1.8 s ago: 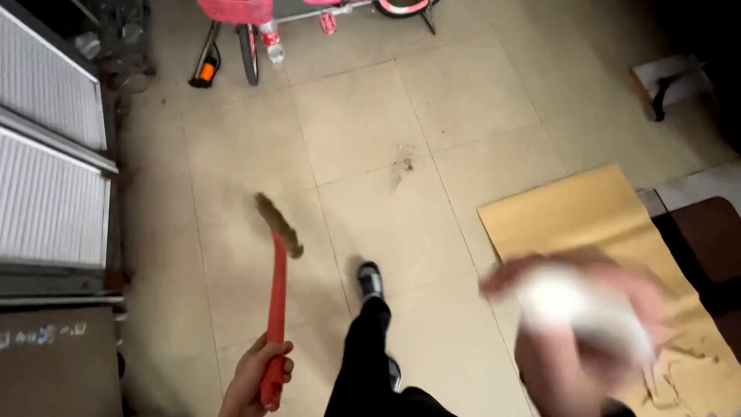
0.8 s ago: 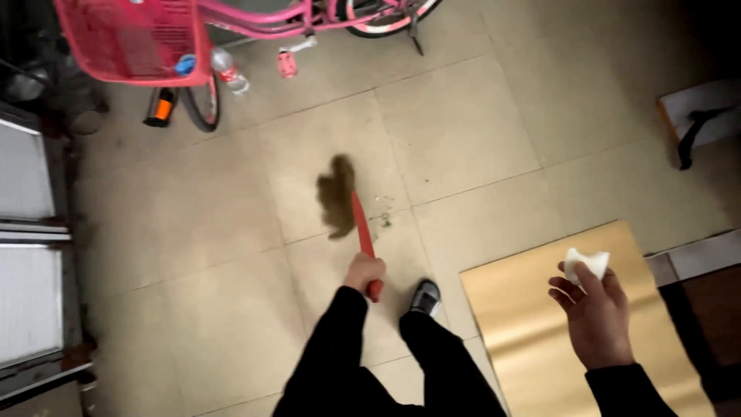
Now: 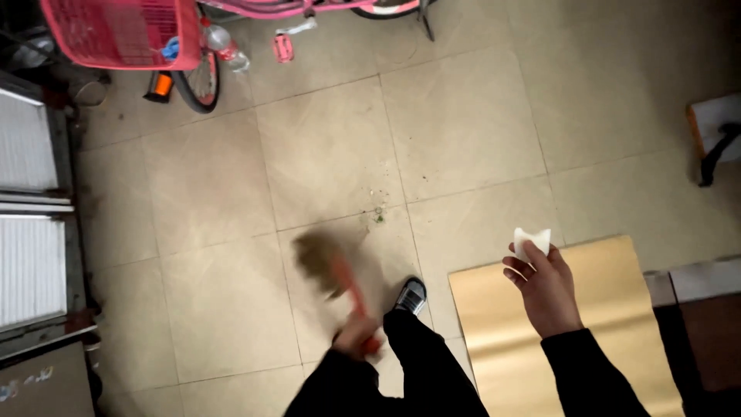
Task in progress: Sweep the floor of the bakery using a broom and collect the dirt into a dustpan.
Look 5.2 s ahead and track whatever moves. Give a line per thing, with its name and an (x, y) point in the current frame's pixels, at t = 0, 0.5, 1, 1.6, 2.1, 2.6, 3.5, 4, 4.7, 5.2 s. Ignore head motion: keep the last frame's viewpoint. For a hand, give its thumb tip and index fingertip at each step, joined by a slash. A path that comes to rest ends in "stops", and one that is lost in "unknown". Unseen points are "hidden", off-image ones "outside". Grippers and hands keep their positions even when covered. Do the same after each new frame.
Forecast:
straw broom with red handle: (339, 276) (405, 155) (242, 176) (322, 104) (242, 98) (371, 70) (379, 128) (331, 140) (348, 206) (373, 122)
bitten white piece of food: (531, 242) (573, 281) (517, 284) (454, 234) (459, 246) (451, 258) (473, 303) (408, 308) (335, 356) (383, 329)
left hand: (375, 324)/(372, 319) (393, 216)/(390, 217) (240, 238)/(240, 231) (276, 167)/(286, 159) (269, 148)/(264, 157) (337, 123)/(339, 122) (349, 179)/(349, 176) (229, 168)/(264, 140) (297, 177)/(315, 181) (298, 110)/(328, 104)
right hand: (528, 242)/(523, 237) (570, 279)/(569, 280) (513, 281)/(514, 279) (449, 232)/(454, 233) (455, 244)/(459, 244) (447, 255)/(449, 254) (469, 301)/(473, 296) (403, 304)/(406, 304) (331, 351)/(339, 353) (381, 326)/(384, 326)

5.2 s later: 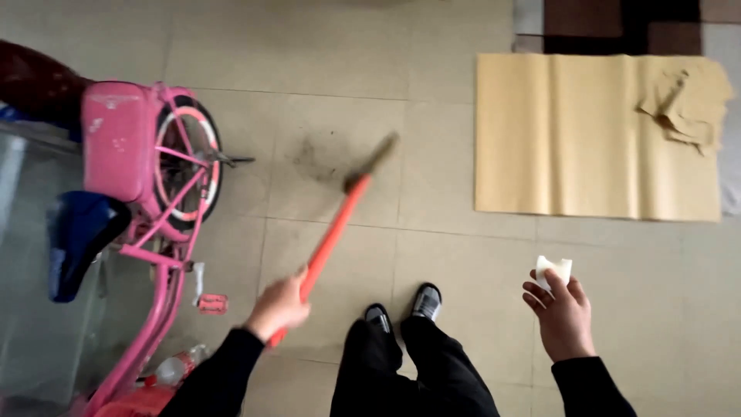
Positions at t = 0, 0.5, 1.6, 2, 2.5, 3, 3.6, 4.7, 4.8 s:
straw broom with red handle: (339, 226) (302, 211) (363, 137) (260, 56) (400, 74) outside outside outside outside
bitten white piece of food: (553, 272) (504, 227) (455, 112) (495, 68) (508, 36) outside outside outside outside
left hand: (305, 295)/(307, 263) (246, 246)/(259, 244) (318, 179)/(324, 179) (248, 113)/(248, 109) (354, 117)/(365, 105) (245, 48)/(252, 51) (385, 20)/(389, 25) outside outside
right hand: (550, 273)/(548, 270) (496, 228)/(500, 228) (449, 110)/(452, 114) (490, 67)/(491, 72) (503, 35)/(505, 41) outside outside outside outside

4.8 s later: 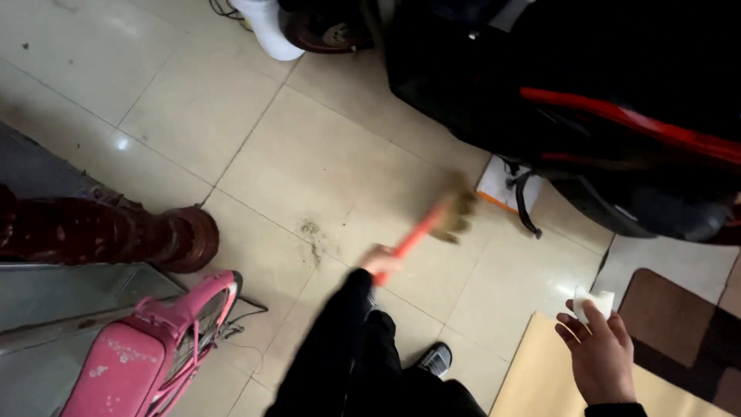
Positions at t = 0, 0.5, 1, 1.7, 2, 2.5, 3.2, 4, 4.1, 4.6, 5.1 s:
straw broom with red handle: (425, 227) (304, 208) (269, 239) (356, 202) (298, 180) (229, 169) (333, 316) (212, 186) (230, 207) (186, 128) (246, 163)
bitten white piece of food: (593, 303) (505, 243) (469, 198) (482, 113) (464, 87) (321, 48) (178, 3) outside outside outside outside
left hand: (401, 272)/(401, 269) (286, 282)/(291, 252) (230, 303)/(243, 297) (327, 276)/(334, 256) (273, 224)/(279, 225) (239, 259)/(234, 235) (407, 290)/(396, 316) (285, 187)/(270, 197) (296, 197)/(279, 213) (245, 129)/(244, 138) (292, 128)/(294, 139)
right hand: (609, 314)/(583, 306) (502, 246)/(502, 244) (465, 201)/(467, 199) (479, 117)/(478, 116) (460, 91)/(461, 91) (319, 51)/(321, 51) (176, 8)/(180, 8) outside outside outside outside

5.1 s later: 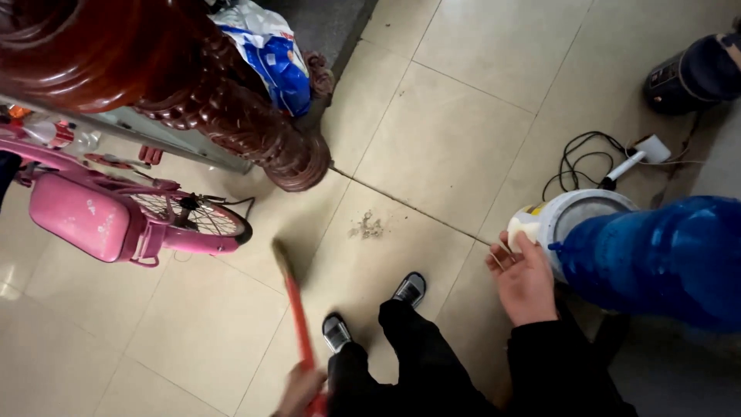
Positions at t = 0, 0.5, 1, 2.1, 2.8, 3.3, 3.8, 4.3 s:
straw broom with red handle: (296, 313) (413, 174) (327, 217) (344, 183) (351, 311) (438, 98) (400, 211) (497, 84)
bitten white piece of food: (523, 232) (567, 251) (565, 272) outside outside (443, 352) (468, 309) (509, 313)
left hand: (330, 371)/(322, 369) (411, 235)/(409, 232) (335, 278)/(330, 273) (308, 227)/(304, 221) (294, 274)/(306, 278) (370, 105)/(375, 105) (338, 175)/(355, 188) (436, 100)/(436, 105)
right hand: (518, 235)/(517, 235) (563, 251)/(549, 251) (559, 272)/(548, 267) outside outside (444, 347)/(444, 344) (469, 303)/(472, 301) (509, 308)/(507, 307)

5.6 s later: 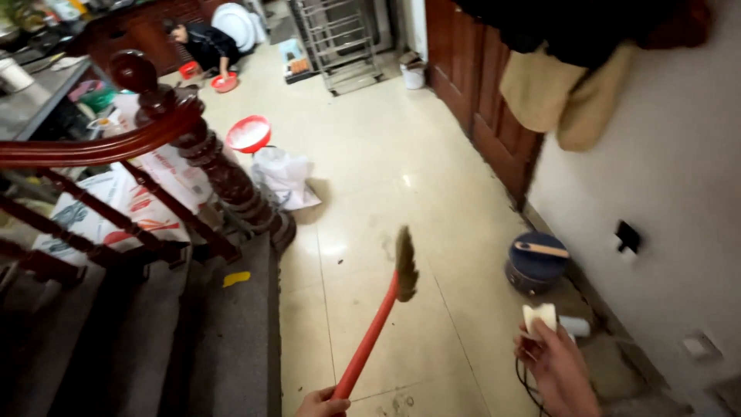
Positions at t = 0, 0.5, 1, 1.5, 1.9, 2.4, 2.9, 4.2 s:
straw broom with red handle: (381, 315) (357, 353) (332, 392) outside outside (355, 385) outside (410, 369)
bitten white piece of food: (540, 317) (502, 222) (453, 214) (375, 251) (356, 249) (349, 210) (359, 197) (377, 220)
right hand: (540, 323)/(532, 318) (502, 225)/(496, 225) (454, 217)/(449, 220) (376, 255)/(376, 256) (357, 250)/(358, 252) (350, 212)/(351, 214) (359, 199)/(360, 201) (380, 222)/(380, 222)

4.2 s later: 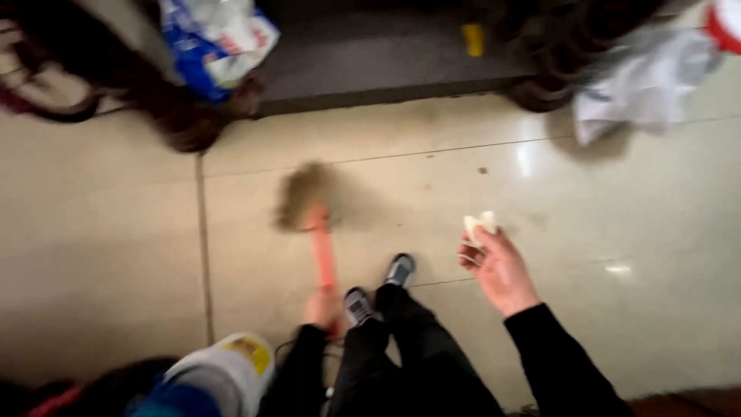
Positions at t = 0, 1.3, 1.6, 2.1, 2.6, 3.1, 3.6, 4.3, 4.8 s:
straw broom with red handle: (320, 237) (440, 263) (351, 352) (492, 276) (406, 253) (537, 207) (407, 162) (574, 142) (602, 134)
bitten white piece of food: (479, 226) (626, 256) (581, 248) (612, 255) (676, 257) outside (736, 178) outside outside
left hand: (328, 304)/(322, 301) (443, 351)/(433, 334) outside (524, 335)/(511, 326) (424, 324)/(407, 314) (531, 270)/(532, 269) (410, 216)/(406, 217) (552, 184)/(545, 185) (588, 168)/(570, 165)
right hand: (474, 231)/(476, 230) (620, 257)/(627, 262) (582, 252)/(581, 253) (612, 257)/(615, 261) (676, 258)/(678, 262) outside (734, 179)/(727, 180) outside outside

